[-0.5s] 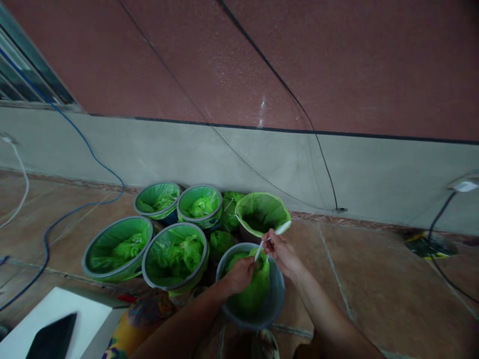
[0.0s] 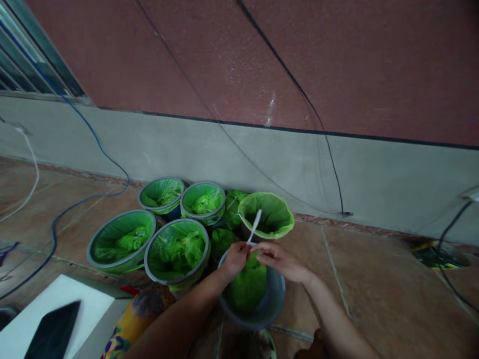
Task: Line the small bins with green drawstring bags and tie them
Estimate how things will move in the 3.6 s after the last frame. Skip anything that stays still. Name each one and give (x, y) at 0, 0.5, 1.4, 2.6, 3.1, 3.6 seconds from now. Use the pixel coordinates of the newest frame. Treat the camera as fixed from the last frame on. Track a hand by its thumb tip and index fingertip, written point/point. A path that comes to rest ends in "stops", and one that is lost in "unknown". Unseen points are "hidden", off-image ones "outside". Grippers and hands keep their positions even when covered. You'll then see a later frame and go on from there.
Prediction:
left hand: (250, 249)/(253, 258) (259, 262)/(262, 273) (264, 265)/(263, 262) (257, 263)/(256, 260) (254, 250)/(256, 254) (246, 246)/(248, 250)
right hand: (255, 254)/(251, 252) (259, 247)/(258, 243) (264, 268)/(251, 258) (255, 255)/(259, 264) (251, 256)/(248, 255) (251, 261)/(244, 253)

